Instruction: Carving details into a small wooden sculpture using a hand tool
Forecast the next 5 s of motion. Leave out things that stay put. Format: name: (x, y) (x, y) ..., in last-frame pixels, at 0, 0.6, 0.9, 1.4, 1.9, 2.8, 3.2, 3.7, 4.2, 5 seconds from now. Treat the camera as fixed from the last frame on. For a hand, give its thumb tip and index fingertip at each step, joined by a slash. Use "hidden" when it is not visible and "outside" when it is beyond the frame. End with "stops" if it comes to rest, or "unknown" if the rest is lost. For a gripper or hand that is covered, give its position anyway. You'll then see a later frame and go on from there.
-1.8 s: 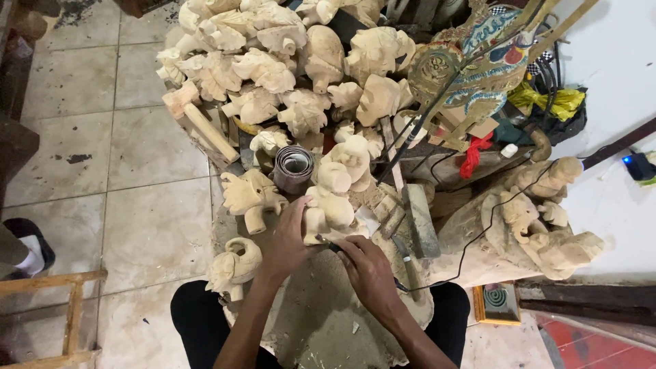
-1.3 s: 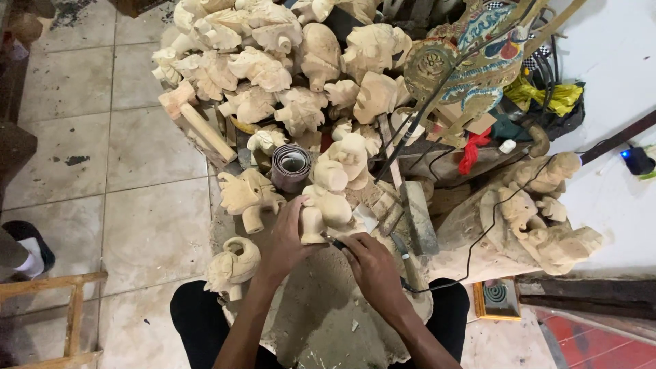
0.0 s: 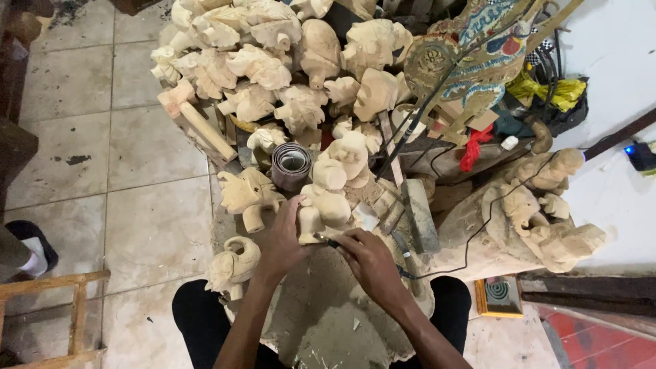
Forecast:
black corded rotary carving tool: (352, 252) (353, 258) (352, 257) (352, 249) (355, 247) (342, 239) (342, 237) (339, 242) (348, 227) (352, 225)
right hand: (337, 250)/(331, 236) (341, 258)/(338, 243) (340, 255)/(336, 241) (339, 251)/(332, 234) (341, 241)/(337, 224) (336, 233)/(333, 221) (337, 230)/(332, 218) (332, 237)/(329, 222) (336, 220)/(332, 215) (336, 220)/(331, 217)

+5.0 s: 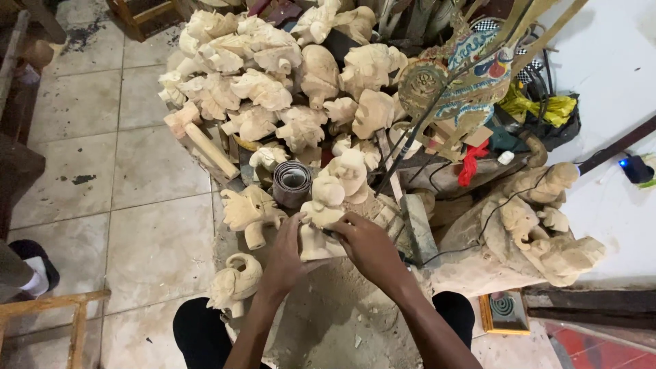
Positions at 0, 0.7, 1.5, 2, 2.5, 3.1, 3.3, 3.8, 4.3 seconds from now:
black corded rotary carving tool: (351, 241) (349, 240) (348, 253) (346, 247) (355, 251) (351, 249) (351, 249) (352, 251) (348, 256)
left hand: (332, 261)/(304, 210) (331, 260)/(304, 211) (327, 258)/(298, 213) (331, 260)/(303, 214) (332, 270)/(307, 226) stops
right hand: (335, 236)/(330, 233) (331, 239)/(327, 236) (335, 248)/(331, 231) (336, 243)/(334, 229) (339, 251)/(336, 240) (340, 249)/(334, 236) (336, 249)/(332, 237) (337, 249)/(333, 238) (332, 254)/(326, 243)

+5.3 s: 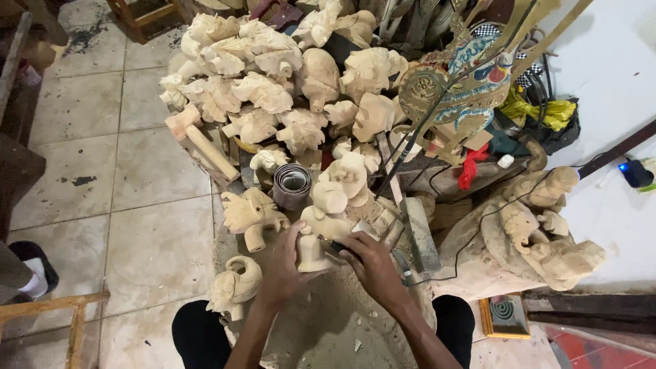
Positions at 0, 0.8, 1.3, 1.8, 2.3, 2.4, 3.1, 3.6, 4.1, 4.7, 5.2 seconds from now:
small pale wooden figure sculpture: (326, 225) (326, 221) (325, 221) (325, 220) (325, 222) (325, 222) (330, 229) (338, 226) stops
black corded rotary carving tool: (352, 253) (356, 236) (355, 241) (352, 250) (350, 253) (349, 255) (364, 258) (363, 248) (367, 253) (372, 264) (375, 269)
left hand: (329, 267)/(305, 225) (328, 265)/(304, 213) (328, 263)/(304, 210) (328, 261)/(304, 211) (328, 264)/(309, 217) (332, 267)/(308, 218) (340, 277)/(315, 239) (347, 273)/(323, 237) (324, 219)/(310, 209) (347, 219)/(305, 201) (353, 220)/(316, 200)
right hand: (341, 252)/(334, 235) (340, 240)/(332, 233) (339, 244)/(331, 240) (338, 254)/(329, 240) (353, 249)/(350, 237) (352, 250)/(341, 240) (355, 262)/(351, 242) (359, 252)/(354, 234) (362, 253)/(356, 238) (365, 264)/(356, 253) (363, 269)/(354, 257)

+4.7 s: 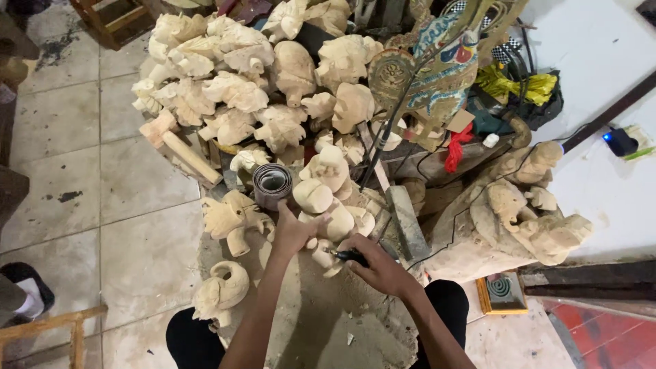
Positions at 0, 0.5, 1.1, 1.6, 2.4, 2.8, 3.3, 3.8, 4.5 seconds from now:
small pale wooden figure sculpture: (328, 220) (327, 222) (303, 212) (302, 213) (308, 214) stops
left hand: (329, 214)/(287, 198) (336, 214)/(299, 196) (295, 211)/(271, 205) (296, 212)/(251, 216) (299, 227)/(282, 201) (299, 226)/(284, 203) (299, 221)/(287, 200) stops

